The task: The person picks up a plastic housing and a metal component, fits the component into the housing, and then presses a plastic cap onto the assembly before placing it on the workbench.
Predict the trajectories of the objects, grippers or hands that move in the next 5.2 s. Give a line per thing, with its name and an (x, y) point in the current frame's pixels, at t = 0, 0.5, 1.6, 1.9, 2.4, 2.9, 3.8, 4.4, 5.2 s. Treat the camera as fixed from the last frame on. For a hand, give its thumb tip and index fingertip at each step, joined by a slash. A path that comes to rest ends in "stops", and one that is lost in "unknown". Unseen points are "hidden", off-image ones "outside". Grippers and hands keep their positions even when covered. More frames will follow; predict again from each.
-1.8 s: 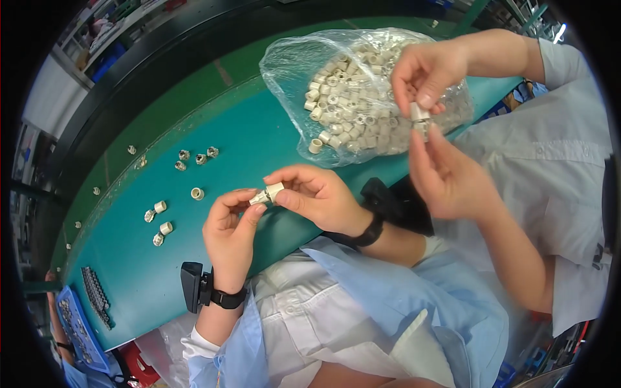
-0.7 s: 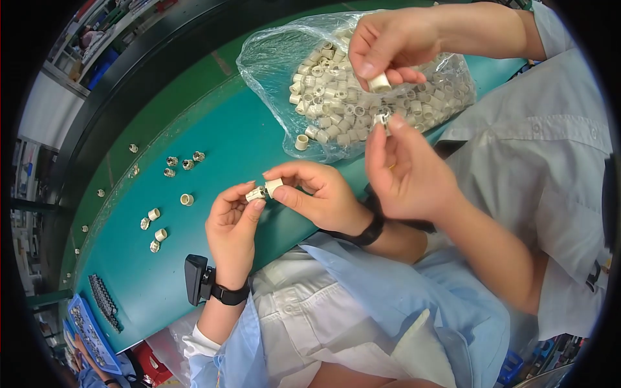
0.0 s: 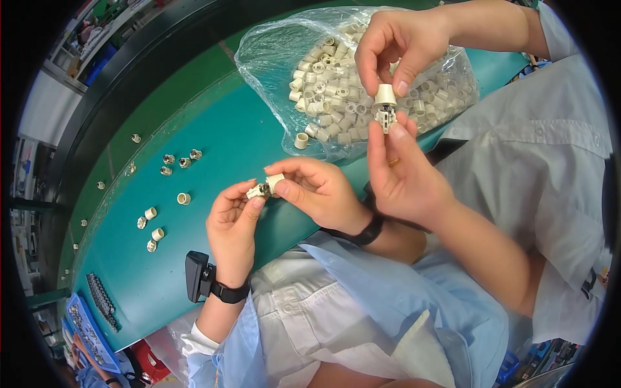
white housing with metal contacts: (257, 191) (257, 194) (273, 176) (277, 177) (281, 179) (278, 182) (281, 185) (275, 188) (265, 194)
cream cylindrical plastic cap: (276, 182) (274, 185) (293, 167) (297, 164) (307, 161) (300, 170) (298, 177) (292, 178) (281, 185)
left hand: (260, 200)/(252, 182) (258, 201)/(250, 183) (256, 197)/(252, 181) (259, 201)/(253, 184) (259, 206)/(253, 190) (257, 208)/(251, 190) (260, 212)/(252, 197) (253, 211)/(250, 197) (223, 221)/(230, 213)
right hand: (282, 188)/(268, 172) (278, 189)/(263, 175) (282, 188)/(268, 162) (285, 187)/(272, 163) (294, 184)/(278, 160) (285, 195)/(272, 169) (284, 203)/(267, 185) (281, 203)/(263, 187) (248, 221)/(237, 204)

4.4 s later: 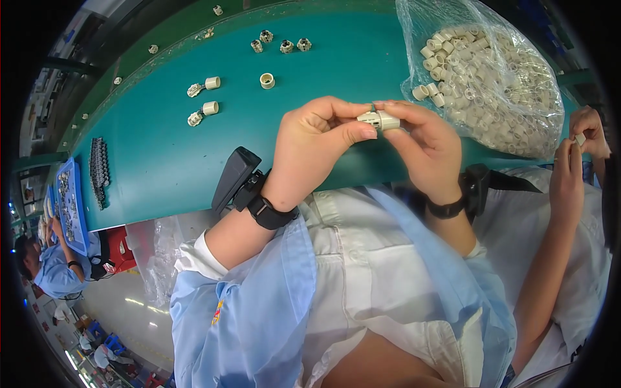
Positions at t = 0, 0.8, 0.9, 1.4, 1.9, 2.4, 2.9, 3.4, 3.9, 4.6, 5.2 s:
white housing with metal contacts: (369, 119) (359, 119) (354, 116) (356, 58) outside outside outside outside outside hidden hidden
cream cylindrical plastic cap: (389, 120) (379, 120) (375, 117) (381, 59) outside outside outside outside outside hidden hidden
white housing with metal contacts: outside outside outside outside outside outside (264, 33) (307, 108) (303, 109) (308, 117) (313, 119)
left hand: (368, 125)/(367, 111) (336, 117)/(341, 114) (326, 115)/(334, 110) (271, 108)/(279, 103) (271, 132)/(274, 127) (270, 132)/(274, 130) (264, 103)/(272, 94) (304, 113)/(313, 107) (301, 113)/(308, 107) (310, 117)/(314, 107) (321, 132)/(314, 123)
right hand: (391, 135)/(387, 109) (356, 132)/(356, 109) (347, 133)/(347, 110) (333, 67)/(333, 46) outside outside (291, 35)/(290, 26) (432, 63)/(438, 56) (436, 57)/(430, 47) (359, 110)/(342, 95) (356, 126)/(344, 102)

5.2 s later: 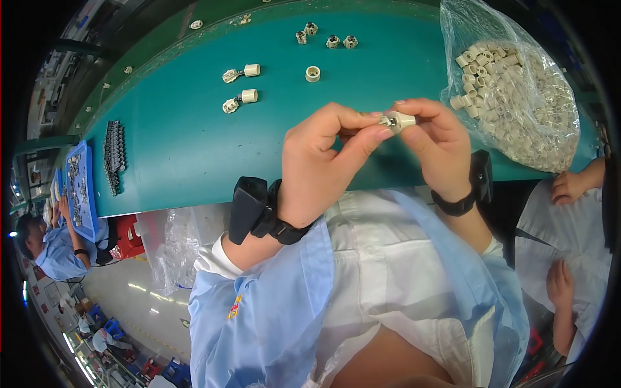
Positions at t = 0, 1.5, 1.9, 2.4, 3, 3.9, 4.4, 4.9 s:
white housing with metal contacts: (385, 122) (371, 131) (371, 130) (368, 126) (376, 124) (374, 125) (369, 122) outside
cream cylindrical plastic cap: (403, 120) (394, 129) (394, 127) (390, 126) (390, 123) (393, 129) (386, 124) outside
left hand: (377, 134)/(369, 124) (372, 141)/(366, 120) (375, 146)/(364, 124) (372, 139)/(360, 121) (358, 113)/(360, 121) (357, 111)/(360, 120) (349, 104)/(359, 114) (302, 123)/(306, 121)
right hand: (408, 131)/(398, 107) (400, 144)/(396, 112) (401, 144)/(399, 110) (398, 141)/(394, 110) (426, 120)/(404, 118) (388, 141)/(391, 112) (377, 134)/(379, 110) outside

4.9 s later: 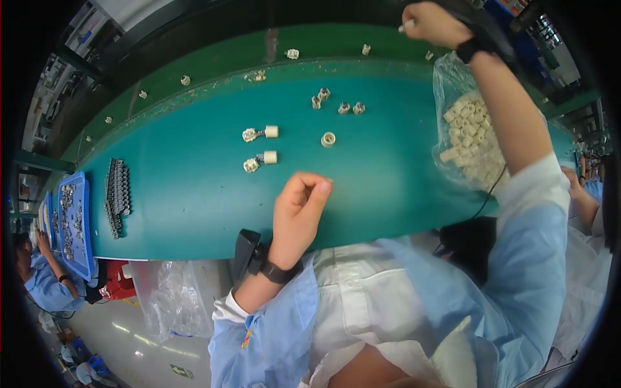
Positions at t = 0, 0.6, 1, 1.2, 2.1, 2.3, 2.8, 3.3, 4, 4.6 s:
white housing with metal contacts: (402, 29) (413, 43) (413, 43) (413, 43) (413, 43) (413, 43) (413, 43) (413, 43) hidden hidden
cream cylindrical plastic cap: (409, 24) (419, 37) stops
white housing with metal contacts: (429, 55) (429, 55) (439, 57) (426, 13) (325, 147) (308, 172) (310, 178) (308, 185) (337, 187) (399, 193)
white housing with metal contacts: (366, 49) (366, 49) (366, 49) (366, 49) (392, 44) (365, 115) (361, 138) stops
white housing with metal contacts: (292, 54) (292, 54) (292, 54) (292, 54) (292, 54) (292, 54) (292, 54) (341, 80) (347, 87) (347, 87)
cream cylindrical plastic cap: hidden hidden hidden hidden hidden hidden hidden hidden (447, 157) (431, 179)
right hand: (407, 34)/(409, 28) (427, 31)/(429, 25) (437, 62)/(439, 56) (425, 26)/(420, 20) (386, 51)/(384, 38) (369, 126)/(356, 107) (357, 53)/(357, 43) (348, 77)/(339, 65) (452, 157)/(451, 148) (435, 184)/(431, 169)

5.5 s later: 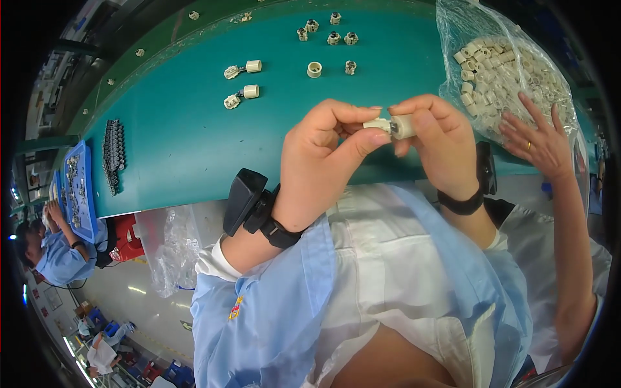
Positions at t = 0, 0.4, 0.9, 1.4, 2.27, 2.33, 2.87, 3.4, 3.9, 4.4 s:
white housing with metal contacts: (378, 126) (373, 127) (370, 131) (364, 135) outside outside outside outside outside outside
cream cylindrical plastic cap: (403, 126) (397, 126) (386, 129) (385, 135) outside outside outside outside outside outside
left hand: (380, 137)/(374, 115) (367, 127)/(367, 116) (358, 119)/(357, 127) (351, 124)/(343, 125) (320, 121)/(323, 119) (326, 127)/(329, 126) (327, 127)/(330, 129) (327, 127)/(329, 130) (327, 127)/(330, 129) (314, 114)/(319, 110)
right hand: (415, 113)/(394, 110) (407, 117)/(391, 109) (396, 122)/(378, 111) (374, 151)/(367, 117) outside outside outside outside outside outside

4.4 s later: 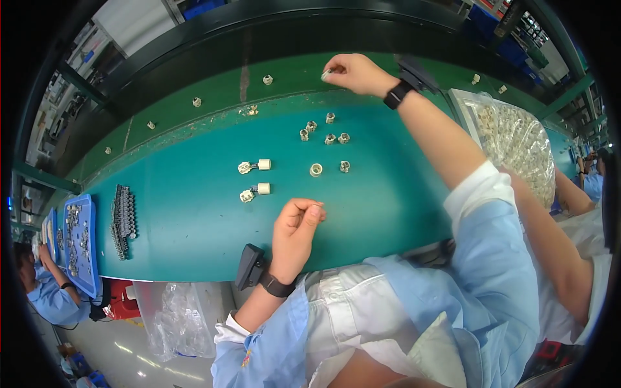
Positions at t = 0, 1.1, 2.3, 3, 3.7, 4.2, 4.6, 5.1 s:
white housing with metal contacts: (326, 76) hidden (357, 233) (352, 235) (352, 241) (356, 241) (352, 239) (351, 233)
cream cylindrical plastic cap: hidden hidden (378, 208) (376, 212) (374, 216) (376, 224) stops
right hand: (327, 80)/(328, 74) (493, 146)/(495, 141) (391, 207)/(374, 190) (381, 221)/(375, 199) (380, 227)/(374, 205) (380, 232)/(375, 215) (375, 233)/(370, 220) (373, 235)/(373, 224)

